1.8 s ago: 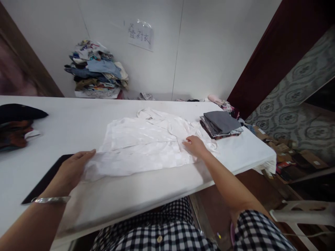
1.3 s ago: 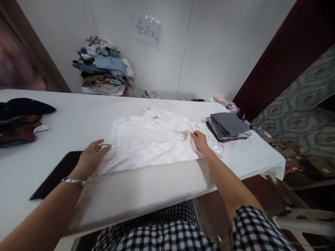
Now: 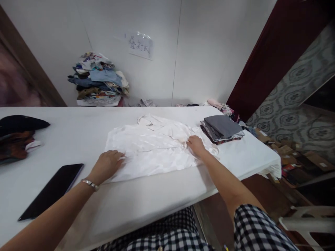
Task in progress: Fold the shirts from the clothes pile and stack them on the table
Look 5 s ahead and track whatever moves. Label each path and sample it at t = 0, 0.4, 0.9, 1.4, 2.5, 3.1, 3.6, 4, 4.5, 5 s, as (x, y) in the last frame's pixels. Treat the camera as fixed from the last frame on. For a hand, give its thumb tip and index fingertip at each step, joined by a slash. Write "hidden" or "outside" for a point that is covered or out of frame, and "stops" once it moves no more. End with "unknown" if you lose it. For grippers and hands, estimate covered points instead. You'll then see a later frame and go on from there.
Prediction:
white satin shirt: (156, 149) (153, 145) (151, 145) (163, 144) (162, 144) (159, 143) (162, 143) (159, 144) (159, 146) (159, 146)
left hand: (123, 159)/(124, 157) (120, 146)/(121, 147) (132, 166)/(132, 156) (156, 140)/(157, 135) (166, 126)/(165, 126) (163, 107)/(161, 109) (132, 154)/(138, 147) (121, 159)/(122, 157) (98, 174)/(109, 167) (107, 176)/(118, 171)
right hand: (188, 142)/(187, 142) (189, 132)/(188, 132) (192, 143)/(191, 138) (209, 156)/(211, 148) (220, 154)/(216, 152) (212, 151)/(208, 149) (210, 155)/(206, 149) (211, 153)/(208, 149) stops

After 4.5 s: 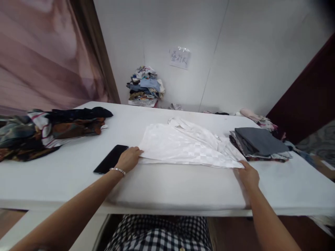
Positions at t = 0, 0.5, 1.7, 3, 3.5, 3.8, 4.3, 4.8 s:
white satin shirt: (184, 146) (184, 146) (176, 149) (182, 154) (187, 153) (185, 150) (178, 160) (180, 153)
left hand: (136, 155)/(143, 153) (142, 159)/(149, 158) (137, 164)/(140, 160) (164, 139)/(163, 135) (171, 123)/(169, 123) (174, 108)/(174, 109) (199, 153)/(200, 152) (157, 123)/(157, 126)
right hand: (240, 168)/(239, 162) (238, 167)/(237, 162) (231, 164)/(228, 165) (199, 166)/(199, 157) (198, 168)/(198, 157) (198, 167)/(198, 156) (204, 138)/(205, 134) (227, 92)/(229, 89)

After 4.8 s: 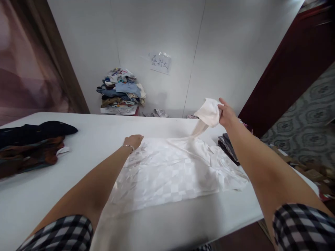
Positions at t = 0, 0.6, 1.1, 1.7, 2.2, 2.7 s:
white satin shirt: (175, 171) (174, 170) (173, 171) (176, 177) (180, 180) hidden
left hand: (143, 136)/(143, 140) (144, 141)/(139, 144) (139, 142)/(138, 140) (131, 154)/(132, 155) (126, 175)/(132, 172) (157, 176)/(160, 168)
right hand: (217, 102)/(218, 98) (220, 93)/(224, 86) (225, 91)/(229, 86) (275, 116)/(274, 106) (315, 166)/(307, 150) unknown

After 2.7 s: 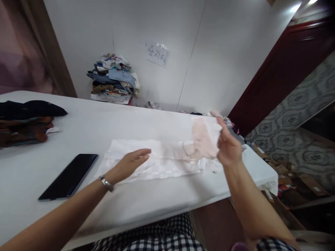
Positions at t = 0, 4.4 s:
left hand: (146, 155)/(150, 151) (123, 148)/(118, 140)

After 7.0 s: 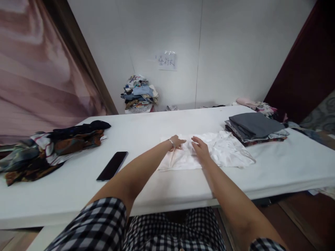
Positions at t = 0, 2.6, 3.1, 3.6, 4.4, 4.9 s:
white satin shirt: (209, 150) (180, 149) (186, 151) stops
left hand: (186, 141)/(180, 141) (148, 138)/(142, 135) (176, 134)/(172, 131) (165, 144)/(164, 144) (165, 146)/(163, 144) (169, 145)/(167, 145)
right hand: (192, 142)/(192, 137) (163, 142)/(165, 138) (195, 139)/(186, 142) (185, 141)/(179, 143) (185, 146)/(189, 138) (190, 150)/(193, 139)

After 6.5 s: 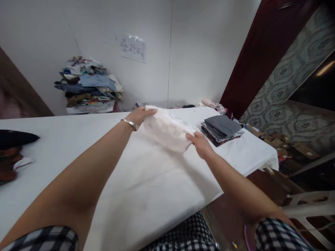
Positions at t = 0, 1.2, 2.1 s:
white satin shirt: (167, 129) (164, 170) (163, 169)
right hand: (186, 136)/(184, 133) (182, 156)/(180, 155) (175, 147)/(172, 146)

